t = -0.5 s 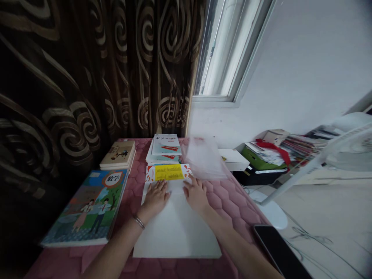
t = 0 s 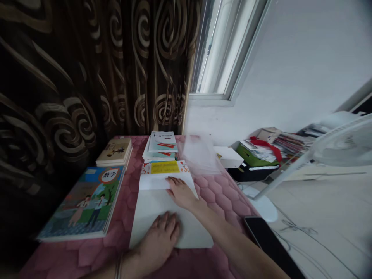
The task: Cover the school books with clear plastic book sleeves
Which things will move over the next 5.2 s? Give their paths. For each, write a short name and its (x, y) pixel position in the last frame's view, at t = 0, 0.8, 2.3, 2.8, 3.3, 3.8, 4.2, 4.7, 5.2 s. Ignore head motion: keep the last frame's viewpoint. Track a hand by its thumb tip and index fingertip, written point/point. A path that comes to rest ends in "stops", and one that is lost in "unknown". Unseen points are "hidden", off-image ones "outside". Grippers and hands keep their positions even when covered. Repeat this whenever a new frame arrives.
yellow book with orange-and-white patterned borders: (167, 200) (161, 218) (164, 216) (163, 215) (165, 215) (165, 214) stops
left hand: (177, 252)/(180, 228) (172, 252)/(175, 244) (150, 185)/(145, 175) (148, 184)/(141, 175) (150, 185)/(143, 176) (141, 203)/(135, 194) (140, 207)/(135, 197) stops
right hand: (169, 189)/(166, 182) (163, 213)/(158, 203) (173, 181)/(176, 174) (173, 181)/(176, 174) (173, 181)/(176, 174) (170, 182)/(173, 173) (132, 189)/(140, 173) (132, 184)/(141, 170) (134, 176)/(144, 168)

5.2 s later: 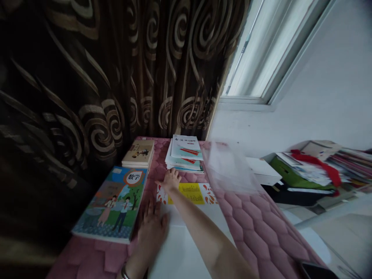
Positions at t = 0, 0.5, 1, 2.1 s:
left hand: (162, 216)/(158, 204) (163, 213)/(160, 201) (218, 218)/(211, 201) (219, 218)/(211, 202)
right hand: (156, 179)/(167, 172) (206, 207)/(201, 205) (214, 195)/(219, 194) (210, 182)/(218, 178)

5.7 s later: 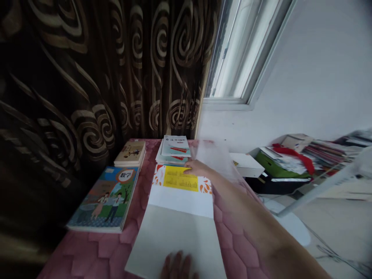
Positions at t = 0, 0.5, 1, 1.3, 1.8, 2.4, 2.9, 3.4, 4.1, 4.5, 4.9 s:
yellow book with orange-and-white patterned borders: (180, 213) (191, 210) (190, 211) (190, 212) (172, 209) (167, 207) stops

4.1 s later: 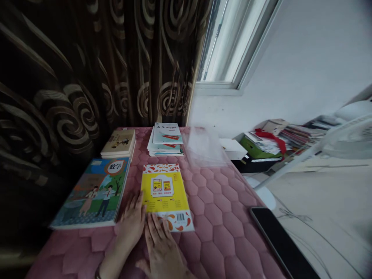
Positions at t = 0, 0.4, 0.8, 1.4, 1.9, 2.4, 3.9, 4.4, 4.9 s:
yellow book with orange-and-white patterned borders: (164, 195) (164, 195) (163, 196) (165, 197) (165, 197) (163, 196) (173, 191) (171, 179) (172, 179)
left hand: (143, 205)/(142, 192) (142, 205)/(142, 193) (154, 202)/(152, 188) (156, 204)/(151, 191) (151, 202)/(150, 189) (146, 190)/(141, 191) (153, 177)/(153, 179) (153, 165)/(153, 170) (156, 171)/(157, 165)
right hand: (139, 259)/(143, 222) (180, 253)/(183, 222) (157, 211)/(155, 191) (141, 185)/(137, 177) (158, 180)/(158, 170) (173, 193)/(172, 181) unknown

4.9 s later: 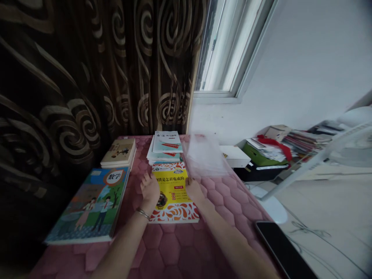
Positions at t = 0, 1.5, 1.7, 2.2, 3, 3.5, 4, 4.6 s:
left hand: (155, 182)/(157, 175) (156, 223)/(159, 204) (155, 221)/(160, 205) (157, 220)/(160, 205) (157, 221)/(160, 205) (167, 221)/(172, 215) (152, 223)/(159, 218) (166, 222)/(171, 220)
right hand: (187, 180)/(183, 179) (196, 224)/(192, 212) (196, 222)/(192, 215) (199, 218)/(194, 211) (198, 219)/(193, 213) (176, 221)/(173, 219) (198, 219)/(195, 221) (173, 222)/(169, 219)

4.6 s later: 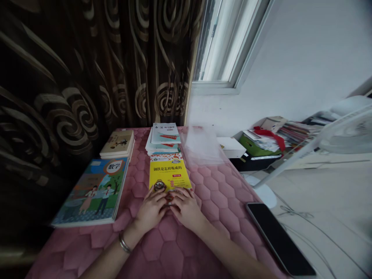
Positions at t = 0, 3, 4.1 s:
yellow book with orange-and-white patterned borders: (169, 177) (165, 173) (164, 172)
right hand: (171, 205)/(168, 203) (190, 176)/(187, 172) (197, 184)/(191, 184)

